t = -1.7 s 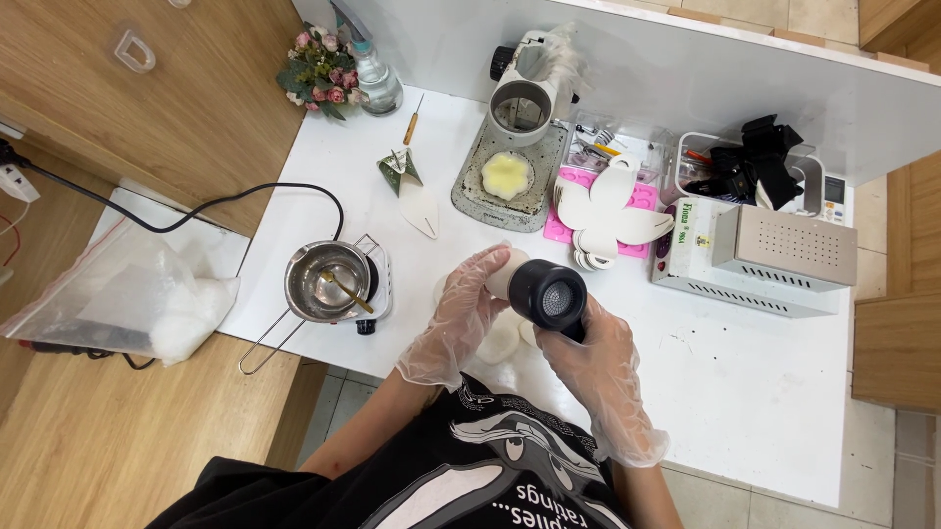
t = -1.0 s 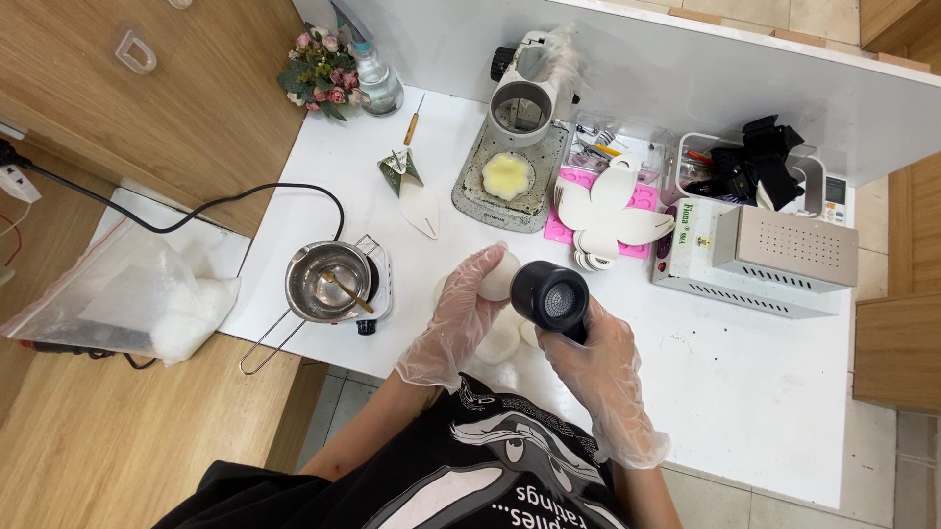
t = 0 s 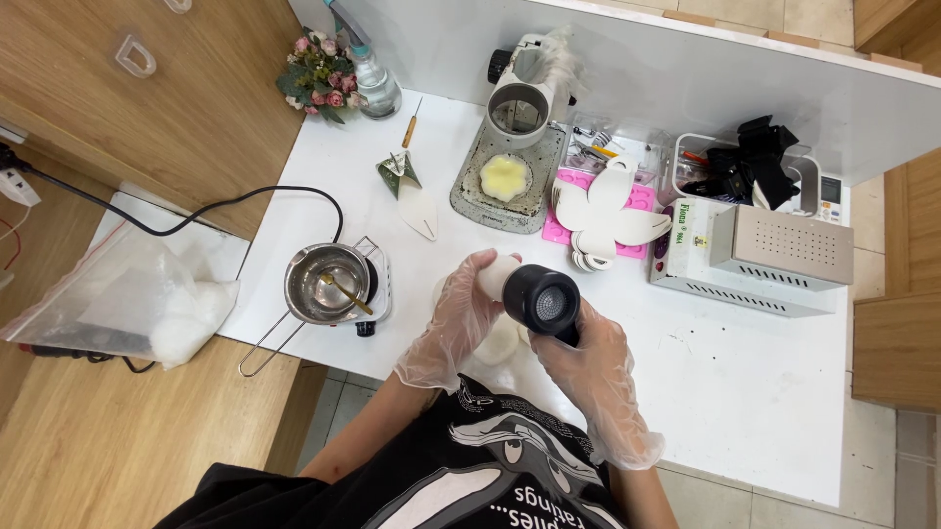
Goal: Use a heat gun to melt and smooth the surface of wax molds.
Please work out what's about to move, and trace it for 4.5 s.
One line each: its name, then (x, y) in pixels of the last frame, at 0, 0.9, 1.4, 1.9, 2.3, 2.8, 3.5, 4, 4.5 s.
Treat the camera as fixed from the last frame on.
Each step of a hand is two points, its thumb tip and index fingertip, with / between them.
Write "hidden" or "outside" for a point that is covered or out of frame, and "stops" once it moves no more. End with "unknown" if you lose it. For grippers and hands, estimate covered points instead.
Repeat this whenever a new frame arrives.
black handheld heat gun: (541, 300) (543, 298) (545, 299) (545, 299) (545, 300) (548, 297) (550, 296) (565, 298) (561, 297)

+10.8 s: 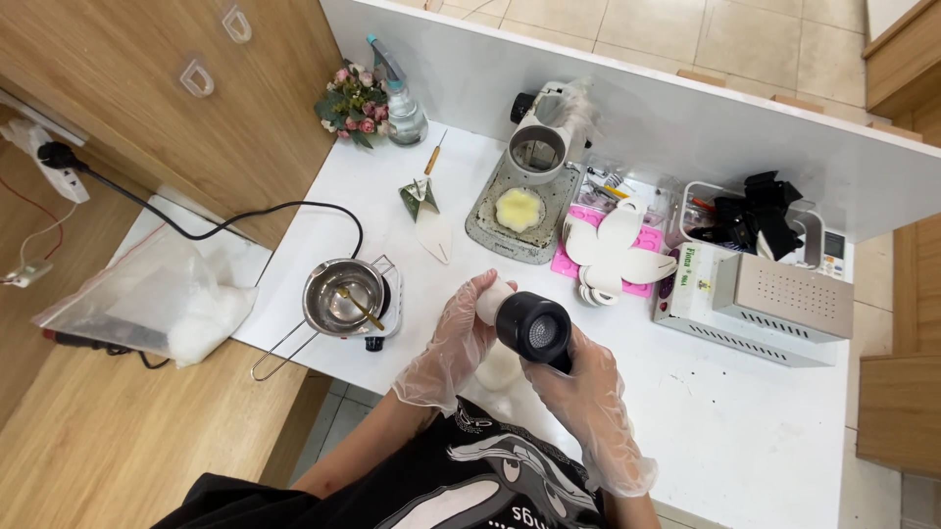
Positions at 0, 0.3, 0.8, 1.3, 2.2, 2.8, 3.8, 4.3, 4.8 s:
black handheld heat gun: (534, 328) (537, 328) (535, 334) (549, 324) stops
right hand: (526, 357)/(538, 330) (525, 358)/(535, 335) (529, 365)/(538, 337) (538, 357)/(548, 342) (541, 353)/(551, 338) stops

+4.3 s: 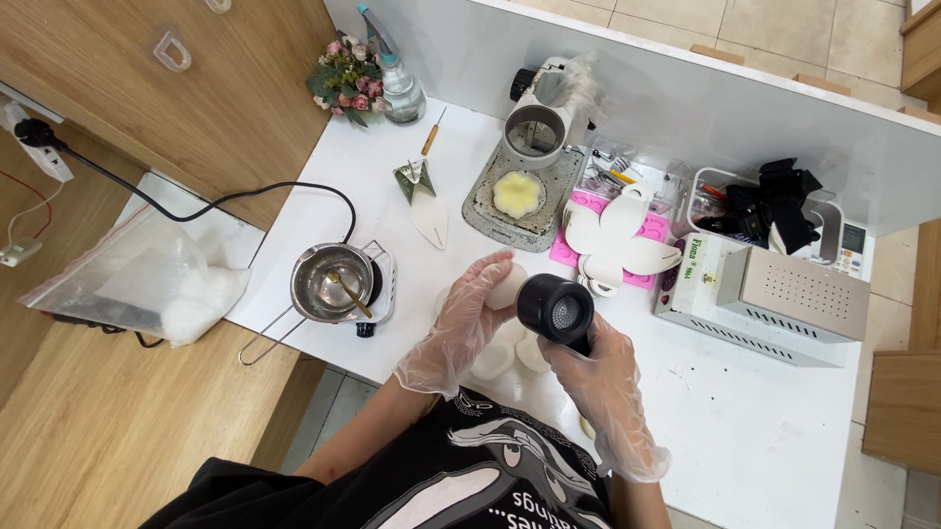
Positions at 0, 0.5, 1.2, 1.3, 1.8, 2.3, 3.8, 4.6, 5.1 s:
left hand: (500, 262)/(508, 255) (499, 258)/(504, 270) (508, 267)/(510, 270) (504, 260)/(504, 269) (481, 253)/(491, 264) (493, 257)/(502, 263) (518, 274)/(518, 250) (488, 254)/(513, 245) (498, 268)/(511, 246)

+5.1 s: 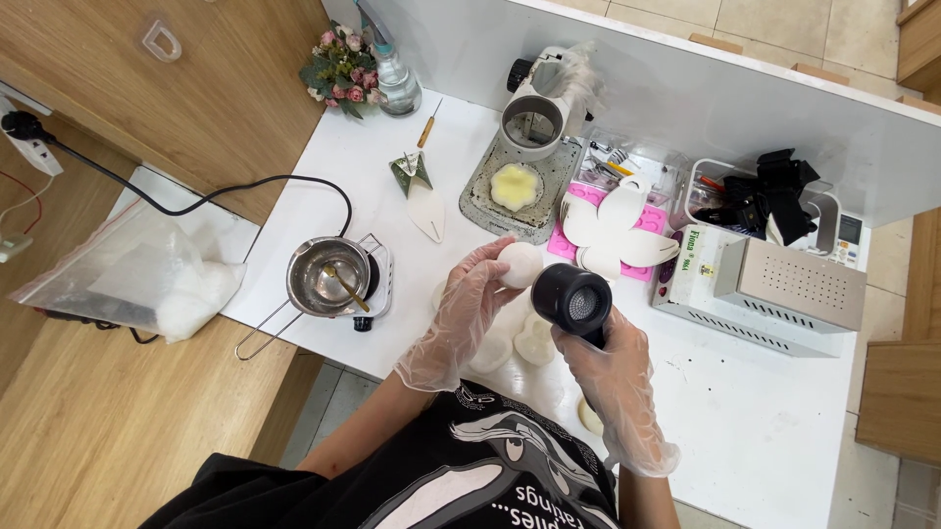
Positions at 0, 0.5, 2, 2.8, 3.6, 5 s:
black handheld heat gun: (572, 298) (574, 295) (561, 262) (584, 248) (580, 258) (602, 253)
round white wax mold: (519, 264) (518, 263) (520, 279) (524, 272) (510, 277) (534, 284)
left hand: (499, 262)/(512, 239) (497, 257)/(512, 239) (498, 261)/(521, 256) (499, 255)/(522, 246) (482, 234)/(519, 247) (520, 248)/(544, 267)
right hand: (556, 329)/(566, 320) (558, 328)/(568, 320) (582, 289)/(594, 263) (582, 296)/(587, 263) (536, 295)/(546, 286) (558, 289)/(568, 269)

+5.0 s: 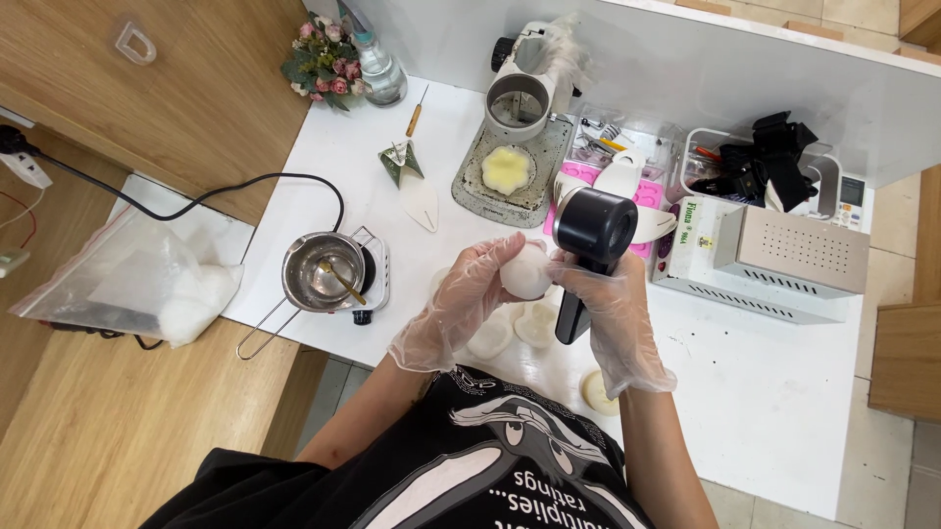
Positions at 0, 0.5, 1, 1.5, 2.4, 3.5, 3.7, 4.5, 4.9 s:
black handheld heat gun: (593, 234) (567, 268) (558, 265) (566, 263) (678, 275) (711, 371) (760, 393) (626, 285) (600, 300)
round white wax mold: (526, 270) (508, 257) (505, 258) (507, 258) (507, 262) (504, 266) (500, 269) (490, 272) (501, 257)
left hand: (510, 234)/(537, 252) (490, 218)/(515, 236) (488, 221)/(511, 235) (488, 220)/(511, 237) (489, 217)/(511, 235) (478, 224)/(499, 239) (472, 224)/(494, 238) (482, 242)/(493, 254) (512, 245)/(501, 245)
right hand: (550, 274)/(560, 253) (555, 313)/(564, 282) (551, 309)/(562, 275) (559, 304)/(569, 286) (693, 309)/(661, 321) (713, 452)/(674, 428) (740, 470)/(684, 446) (612, 317)/(623, 309) (578, 323)/(593, 317)

